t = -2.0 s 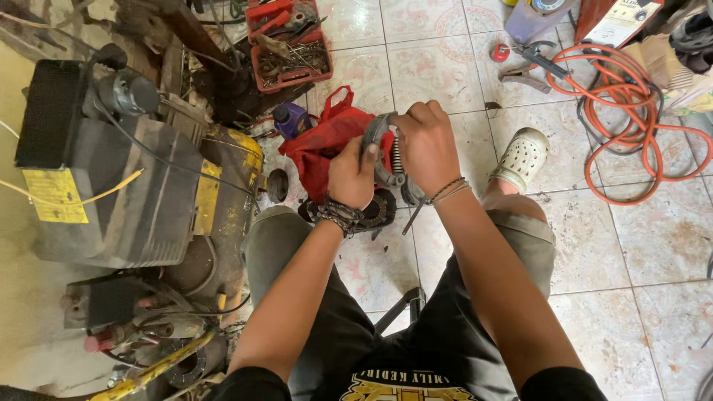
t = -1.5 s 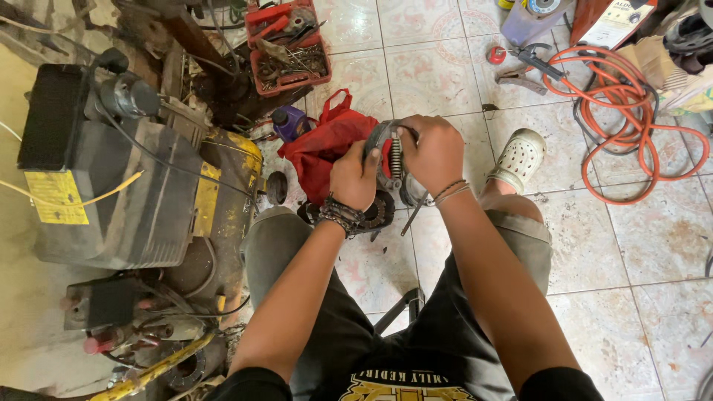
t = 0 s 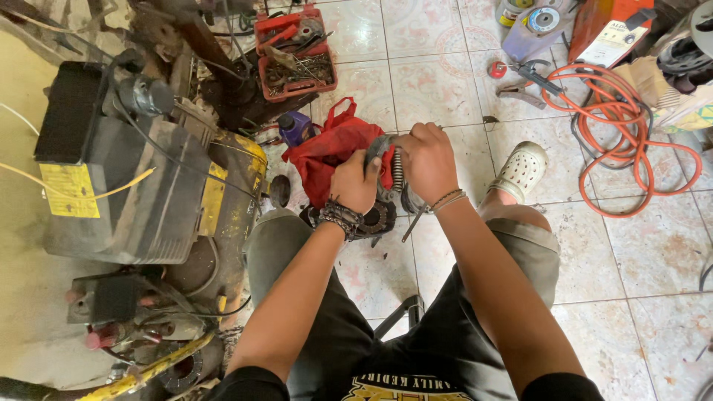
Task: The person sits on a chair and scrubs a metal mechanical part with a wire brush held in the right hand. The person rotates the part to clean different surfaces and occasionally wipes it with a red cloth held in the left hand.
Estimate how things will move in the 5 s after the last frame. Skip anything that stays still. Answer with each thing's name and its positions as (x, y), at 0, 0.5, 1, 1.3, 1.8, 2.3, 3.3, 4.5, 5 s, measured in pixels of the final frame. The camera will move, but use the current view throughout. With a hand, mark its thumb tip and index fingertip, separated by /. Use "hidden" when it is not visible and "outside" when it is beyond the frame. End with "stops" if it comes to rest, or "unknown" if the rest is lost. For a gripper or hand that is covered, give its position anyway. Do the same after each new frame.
curved grey metal clutch shoe: (377, 150) (380, 149) (380, 150) (377, 150) (377, 148) (382, 152) (383, 149) (361, 135) (369, 135)
small thin wire brush tool: hidden hidden hidden (418, 140) (399, 152) (410, 145) (410, 147) (406, 171) (399, 169)
left hand: (377, 157)/(370, 159) (379, 158)/(374, 160) (377, 156)/(377, 157) (375, 155)/(376, 154) (371, 151)/(372, 149) (374, 151)/(382, 150) (374, 149)/(381, 146) (351, 140)/(360, 129) (366, 142)/(362, 126)
right hand: (400, 145)/(400, 147) (406, 141)/(404, 143) (399, 148)/(397, 145) (410, 137)/(408, 132) (387, 149)/(386, 145) (395, 144)/(391, 140) (397, 143)/(397, 138) (402, 176)/(399, 173) (398, 172)/(400, 171)

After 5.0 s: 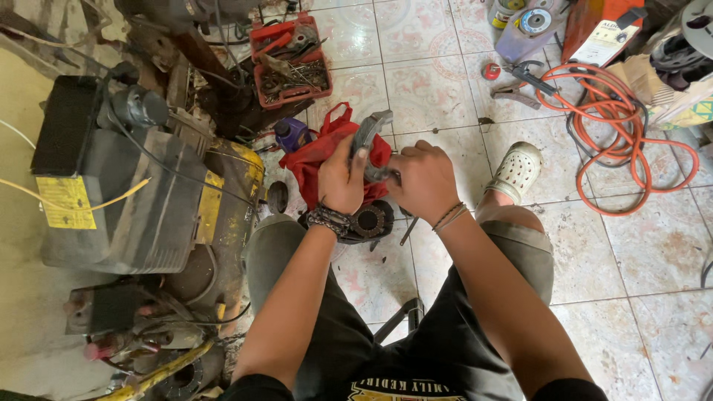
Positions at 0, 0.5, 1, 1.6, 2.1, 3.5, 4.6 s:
curved grey metal clutch shoe: (362, 140) (358, 141) (365, 144) (363, 141) (404, 155) (375, 154) (372, 150)
small thin wire brush tool: (392, 174) (390, 171) (392, 179) (402, 167) (421, 121) (411, 136) (415, 144)
left hand: (359, 148)/(355, 132) (356, 149)/(358, 138) (362, 150)/(360, 139) (359, 151)/(355, 135) (391, 179)/(400, 147) (386, 168)/(370, 161) (377, 162)/(370, 165)
right hand: (392, 177)/(394, 176) (393, 171)/(393, 170) (392, 183)/(394, 179) (403, 170)/(402, 166) (426, 129)/(419, 128) (415, 137)/(411, 139) (408, 144)/(408, 136)

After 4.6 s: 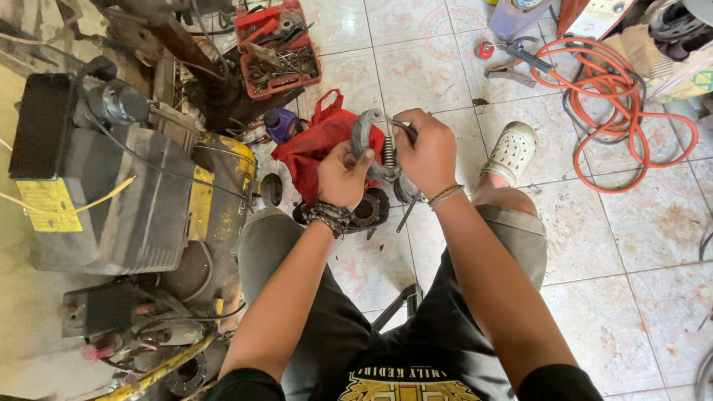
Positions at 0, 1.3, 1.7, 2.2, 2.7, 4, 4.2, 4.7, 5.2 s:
curved grey metal clutch shoe: (361, 137) (380, 149) (360, 132) (373, 138) (353, 132) (364, 136) (372, 139) (369, 148) (362, 140)
left hand: (367, 149)/(360, 152) (386, 164)/(371, 148) (366, 149)/(358, 138) (382, 157)/(371, 146) (358, 145)/(355, 139) (374, 154)/(365, 146) (381, 155)/(370, 154) (378, 154)/(370, 160) (366, 151)/(362, 151)
right hand: (397, 129)/(397, 121) (399, 129)/(398, 127) (413, 121)/(410, 118) (396, 127)/(396, 124) (400, 123)/(397, 123) (398, 129)/(398, 123) (395, 129)/(397, 126) (387, 137)/(389, 138) (391, 131)/(391, 126)

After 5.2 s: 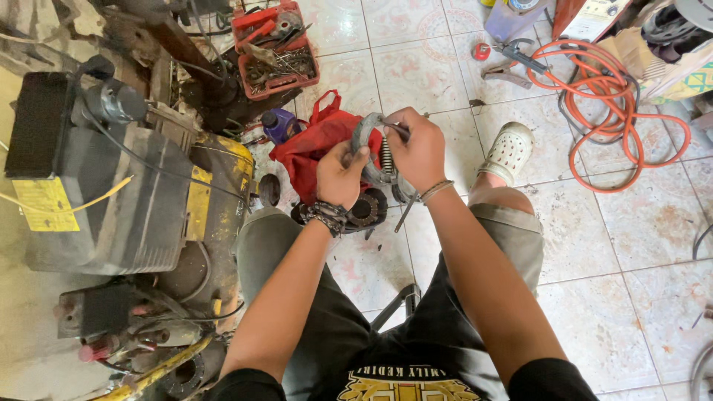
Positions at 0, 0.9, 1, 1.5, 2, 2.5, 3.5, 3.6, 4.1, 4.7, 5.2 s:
curved grey metal clutch shoe: (361, 138) (366, 139) (366, 139) (367, 139) (361, 139) (353, 125) (357, 126) (359, 130) (363, 131) (349, 126) (358, 127)
small thin wire brush tool: (398, 129) (399, 116) (406, 122) (388, 143) (398, 131) (387, 159) (404, 136) (400, 140) (394, 143) stops
left hand: (365, 149)/(361, 149) (367, 148)/(365, 144) (368, 149)/(368, 146) (367, 150)/(367, 147) (360, 144)/(363, 135) (355, 141)/(352, 128) (354, 143)/(353, 120) (359, 146)/(357, 124) (362, 147)/(358, 125) (347, 140)/(345, 122) (361, 145)/(352, 124)
right hand: (390, 129)/(390, 124) (402, 115)/(400, 115) (395, 122)/(393, 117) (376, 144)/(373, 143) (391, 138)/(385, 123) (388, 163)/(387, 164) (402, 137)/(395, 136) (393, 140)/(387, 137) (389, 141)/(383, 138) (393, 146)/(391, 142) (386, 143)/(384, 140)

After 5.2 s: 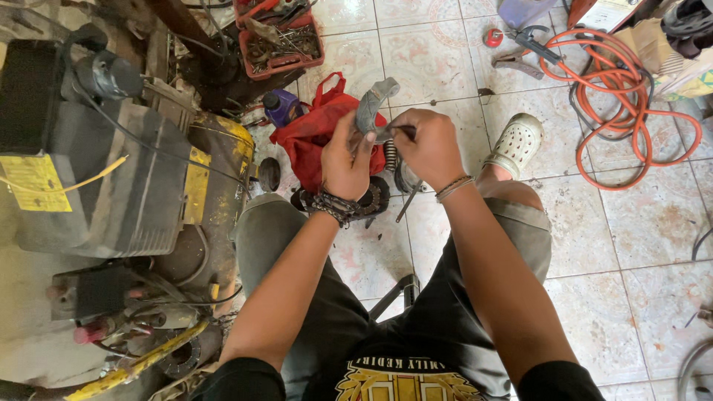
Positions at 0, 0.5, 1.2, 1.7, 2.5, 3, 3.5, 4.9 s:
curved grey metal clutch shoe: (367, 114) (372, 117) (371, 116) (369, 117) (377, 123) (393, 152) (397, 163) (398, 190)
small thin wire brush tool: (402, 129) (415, 125) (408, 127) (413, 127) (430, 99) (436, 125) (426, 142) (446, 125)
left hand: (368, 133)/(360, 110) (375, 135)/(364, 109) (373, 135)/(364, 110) (371, 136)/(363, 112) (372, 140)/(370, 115) (386, 161)/(398, 150) (385, 184)/(400, 168) (392, 195)/(404, 184)
right hand: (394, 132)/(392, 128) (410, 126)/(405, 123) (402, 124)/(394, 121) (408, 128)/(402, 124) (431, 101)/(424, 97) (428, 128)/(420, 119) (415, 146)/(408, 137) (438, 128)/(430, 123)

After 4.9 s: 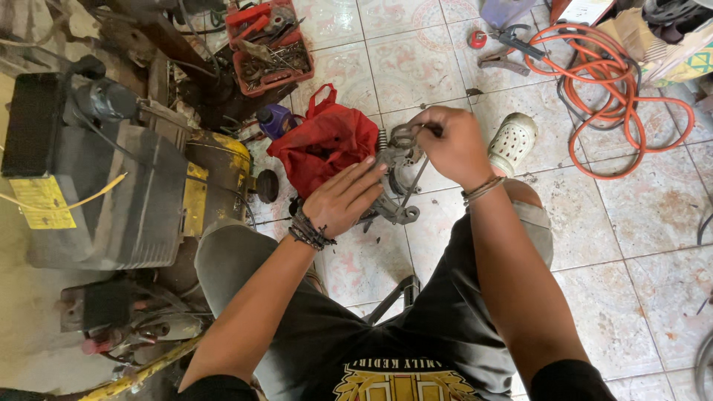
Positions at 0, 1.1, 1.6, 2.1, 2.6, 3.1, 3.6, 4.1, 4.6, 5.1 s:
curved grey metal clutch shoe: (381, 189) (343, 133) (360, 147) (348, 137) (334, 142) (348, 148) stops
small thin wire brush tool: (426, 126) (386, 149) (382, 129) (369, 152) (388, 129) (372, 141) (376, 142) (364, 166) (371, 141) (359, 165)
left hand: (376, 195)/(386, 183) (348, 145)/(348, 133) (363, 157)/(363, 150) (351, 152)/(351, 145) (330, 142)/(333, 135) (342, 149)/(360, 148) (339, 152)/(357, 152) (331, 147)/(343, 148) (335, 149)/(350, 146) (334, 149)/(349, 155)
right hand: (418, 129)/(410, 125) (387, 153)/(386, 150) (376, 122)/(367, 116) (362, 154)/(358, 153) (390, 129)/(378, 127) (366, 132)/(354, 129) (365, 138)/(355, 139) (351, 165)/(344, 170) (365, 137)/(356, 136) (347, 168)/(337, 170)

